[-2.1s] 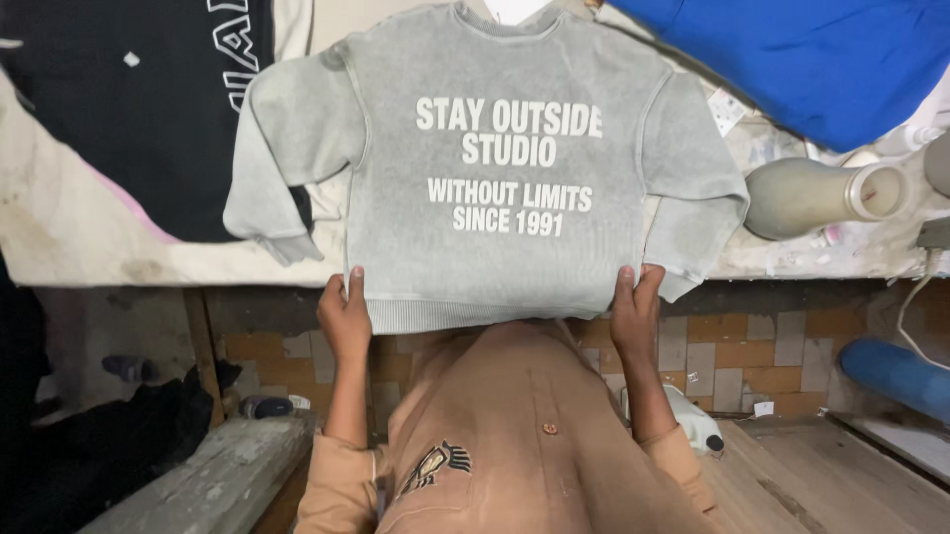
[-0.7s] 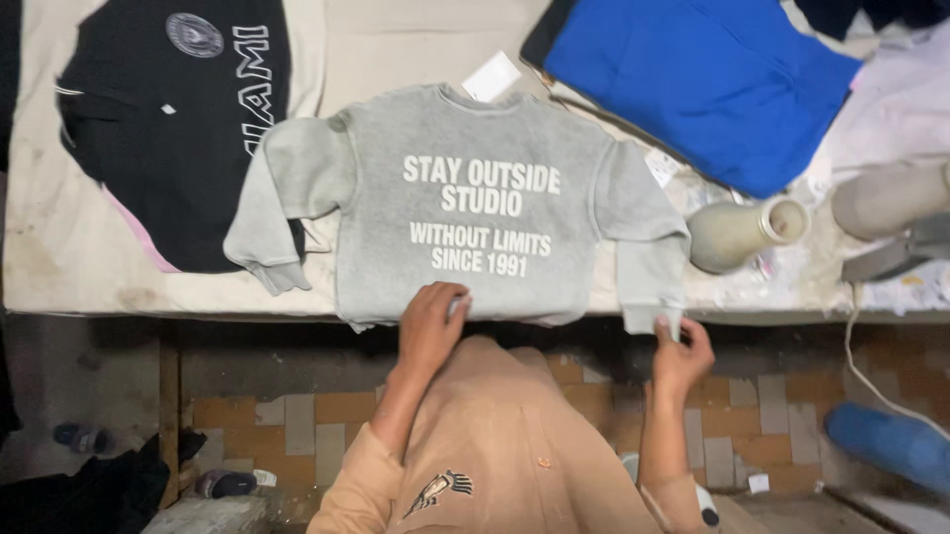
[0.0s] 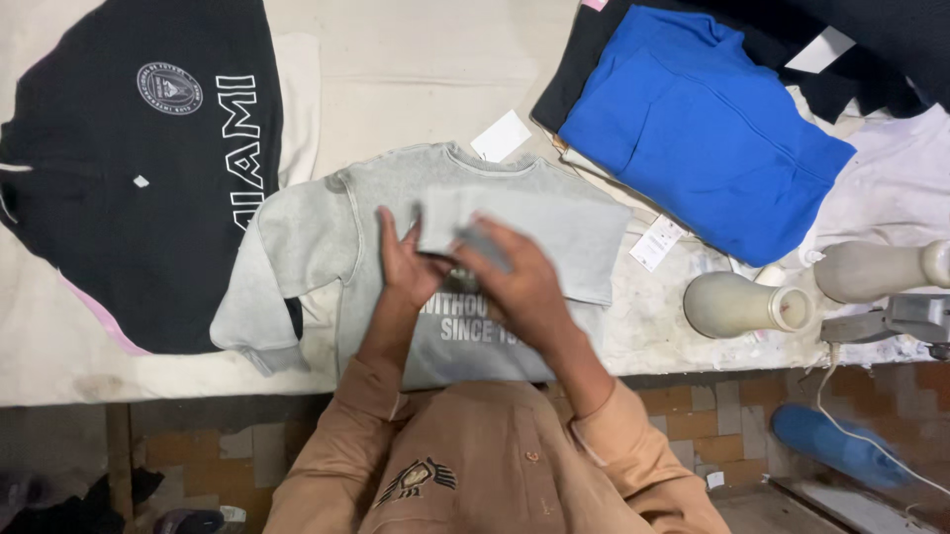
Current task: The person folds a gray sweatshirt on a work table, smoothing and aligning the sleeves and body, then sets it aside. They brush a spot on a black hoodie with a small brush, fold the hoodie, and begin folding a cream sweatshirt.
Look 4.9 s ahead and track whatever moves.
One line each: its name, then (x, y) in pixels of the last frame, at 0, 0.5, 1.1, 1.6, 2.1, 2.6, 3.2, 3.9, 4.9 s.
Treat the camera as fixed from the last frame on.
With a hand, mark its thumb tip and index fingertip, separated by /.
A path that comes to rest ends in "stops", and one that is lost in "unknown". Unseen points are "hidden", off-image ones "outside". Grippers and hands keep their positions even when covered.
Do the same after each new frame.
gray printed sweatshirt: (482, 267) (482, 276) (469, 274) (473, 278) (480, 280) (480, 274) (479, 275) (483, 244) (483, 276)
left hand: (386, 197)/(458, 181) (410, 225)/(415, 205) (411, 256)/(383, 214) (280, 348)/(234, 338) (475, 224)/(441, 197) (422, 292)/(395, 249) (384, 393)/(337, 379) (375, 191)/(343, 174) (289, 392)/(305, 377)
right hand: (487, 274)/(463, 250) (555, 269)/(585, 236) (566, 269)/(589, 240) (565, 274)/(584, 249) (568, 278)/(591, 250) (579, 286)/(593, 261) (553, 399)/(569, 367) (627, 219)/(618, 222) (579, 351)/(563, 340)

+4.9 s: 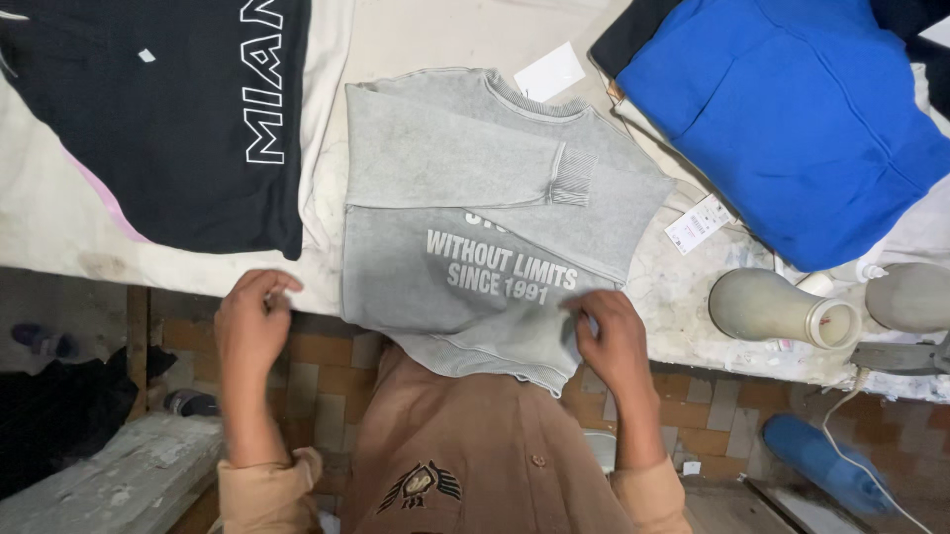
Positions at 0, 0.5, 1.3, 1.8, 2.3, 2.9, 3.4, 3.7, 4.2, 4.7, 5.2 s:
gray printed sweatshirt: (497, 223) (504, 228) (495, 222) (496, 226) (492, 216) (497, 241) (504, 185) (505, 178) (504, 248) (496, 198) (495, 197)
left hand: (278, 305)/(296, 293) (503, 187)/(514, 176) (509, 179)/(511, 163) (457, 274)/(477, 247) (372, 323)/(370, 307) (352, 346)/(361, 348) (415, 156)/(392, 124) (367, 225)/(385, 187) (288, 152)/(288, 127) (370, 110)/(354, 112) (328, 85)/(373, 148)
right hand: (583, 321)/(569, 306) (533, 190)/(536, 185) (570, 229)/(574, 230) (630, 374)/(644, 335) (538, 378)/(534, 372) (541, 363)/(536, 338) (612, 229)/(635, 210) (603, 287)/(599, 255) (741, 258)/(768, 249) (628, 193)/(639, 191) (691, 209)/(630, 223)

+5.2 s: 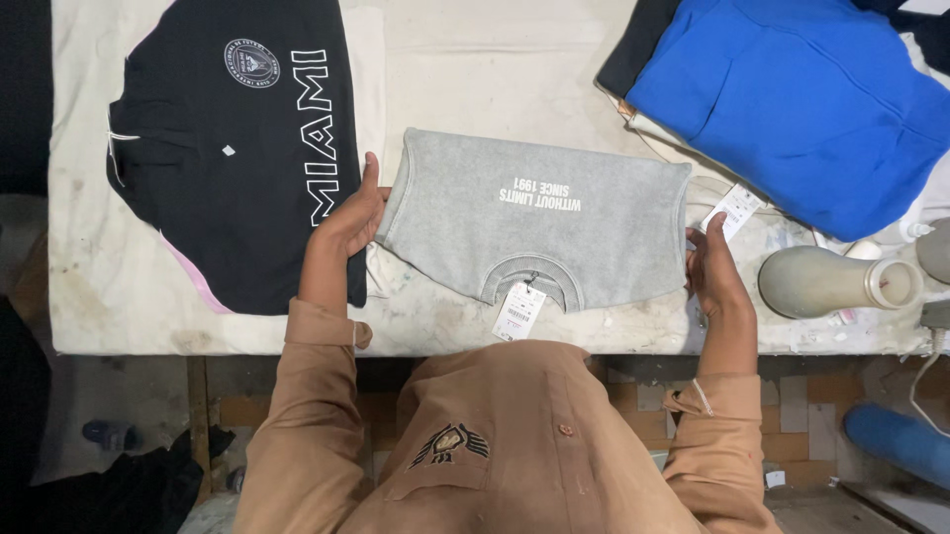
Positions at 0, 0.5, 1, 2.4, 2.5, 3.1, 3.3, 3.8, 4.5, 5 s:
gray printed sweatshirt: (534, 220) (535, 219) (799, 12) (783, 68) stops
black Miami hoodie: (237, 156) (237, 156) (237, 156) (375, 290) (388, 282) (404, 283) (473, 232) (554, 224) stops
left hand: (377, 148)/(415, 197) (441, 189)/(423, 177) outside (424, 419)/(407, 379) (344, 353)/(313, 350) (356, 321)/(334, 336) (386, 255)/(352, 245) (568, 269)/(555, 217) (509, 225)/(492, 189) (552, 229)/(553, 208)
right hand: (722, 199)/(664, 224) (656, 208)/(661, 204) (834, 155)/(877, 156) (482, 230)/(480, 201) (461, 207)/(462, 177) (406, 144)/(428, 131) (607, 143)/(606, 133) (692, 279)/(710, 267) (586, 217)/(599, 182) (571, 225)/(580, 195)

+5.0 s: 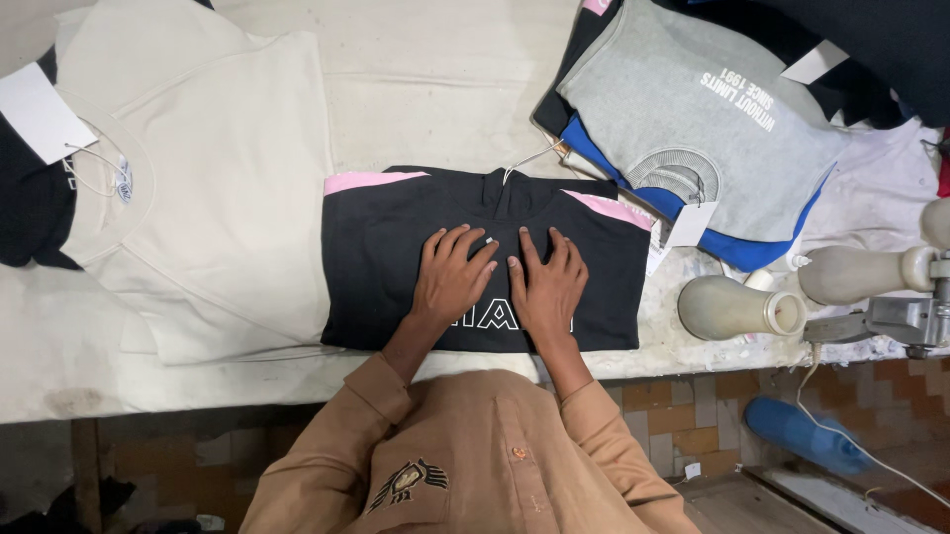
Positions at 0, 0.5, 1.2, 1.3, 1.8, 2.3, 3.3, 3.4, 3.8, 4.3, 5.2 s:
small white squeeze bottle: hidden hidden (796, 260) (796, 260) (786, 270) (741, 321) (540, 238) (537, 244) (533, 239) (523, 238) (827, 367)
left hand: (492, 266)/(492, 245) (518, 271)/(520, 234) (510, 215)/(495, 191) (503, 208)/(488, 186) (510, 253)/(492, 217) (516, 304)/(509, 271) (516, 323)/(521, 294) stops
right hand: (510, 263)/(519, 233) (529, 305)/(535, 282) (761, 368)/(766, 364) (762, 346)/(770, 342) (766, 258)/(788, 254) (704, 321)/(749, 295) (537, 246)/(538, 229) (533, 251)/(531, 232) (527, 243)/(527, 224) (521, 245)/(517, 228) (811, 356)/(842, 366)

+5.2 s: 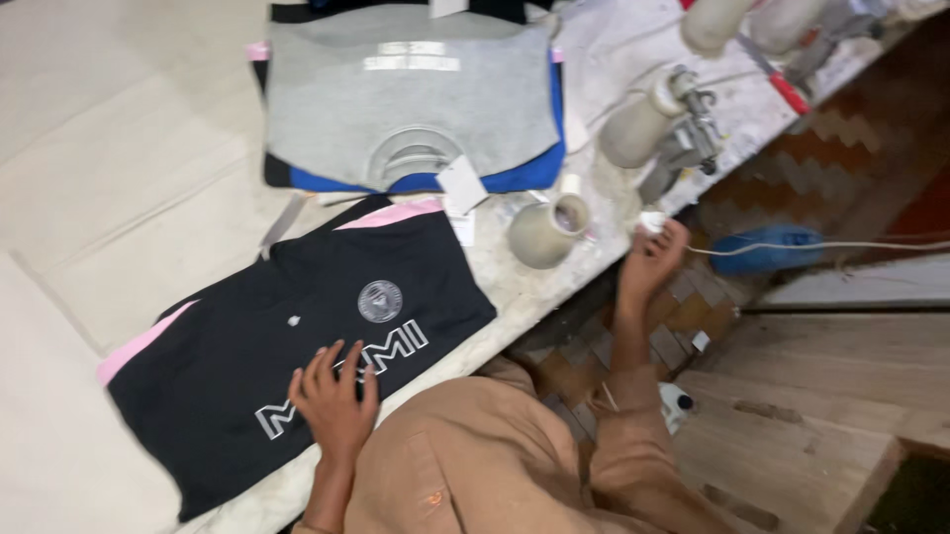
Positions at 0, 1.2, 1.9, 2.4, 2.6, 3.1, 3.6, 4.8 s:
small white squeeze bottle: (650, 224) hidden (609, 211) stops
pink and white toothbrush: hidden (595, 228) (458, 329) (461, 338) (441, 345) (393, 369) (372, 305) (346, 274)
left hand: (369, 367)/(358, 345) (367, 363)/(354, 341) (429, 315)/(428, 311) (279, 528)/outside outside outside outside outside
right hand: (640, 220)/(667, 212) (603, 227)/(609, 223) (460, 294)/(438, 272) (469, 273)/(448, 296) (435, 280)/(435, 312) (391, 323)/(368, 315) (367, 301)/(351, 291) (331, 289)/(314, 279)

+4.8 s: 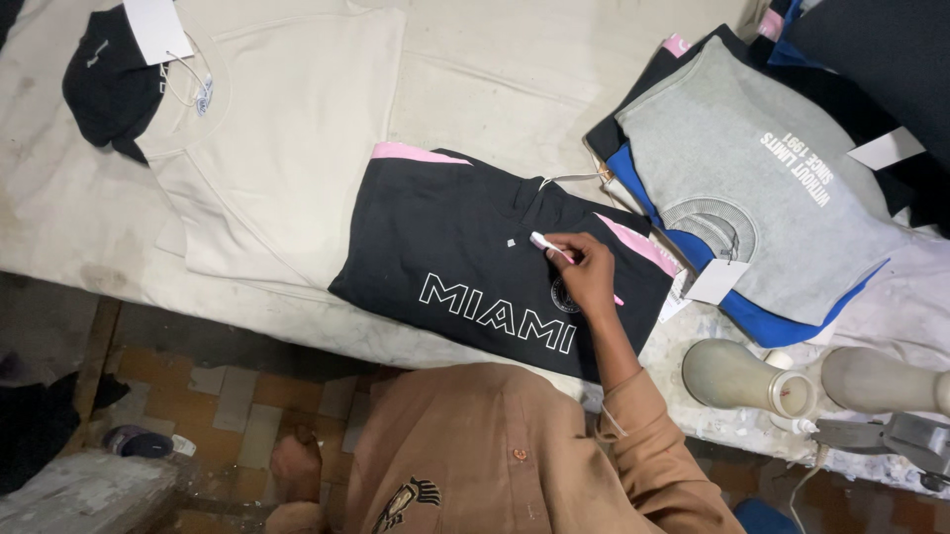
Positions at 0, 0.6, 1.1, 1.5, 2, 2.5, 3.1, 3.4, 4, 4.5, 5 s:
pink and white toothbrush: (573, 260) (568, 263) (583, 260) (574, 266) (565, 252) (566, 243) (587, 247) (610, 266) (590, 253) (577, 256) (569, 245)
left hand: (312, 423)/(300, 429) (317, 427)/(305, 433) (364, 336)/(361, 345) (535, 270)/(536, 204) (533, 278)/(532, 195) stops
right hand: (546, 255)/(546, 237) (548, 257)/(544, 240) (566, 253)/(564, 235) (553, 257)/(545, 238) (541, 251)/(530, 234) (544, 243)/(535, 224) (573, 239)/(575, 223) (602, 272)/(608, 251) (595, 263)/(590, 240) (595, 280)/(576, 253) (578, 266)/(565, 244)

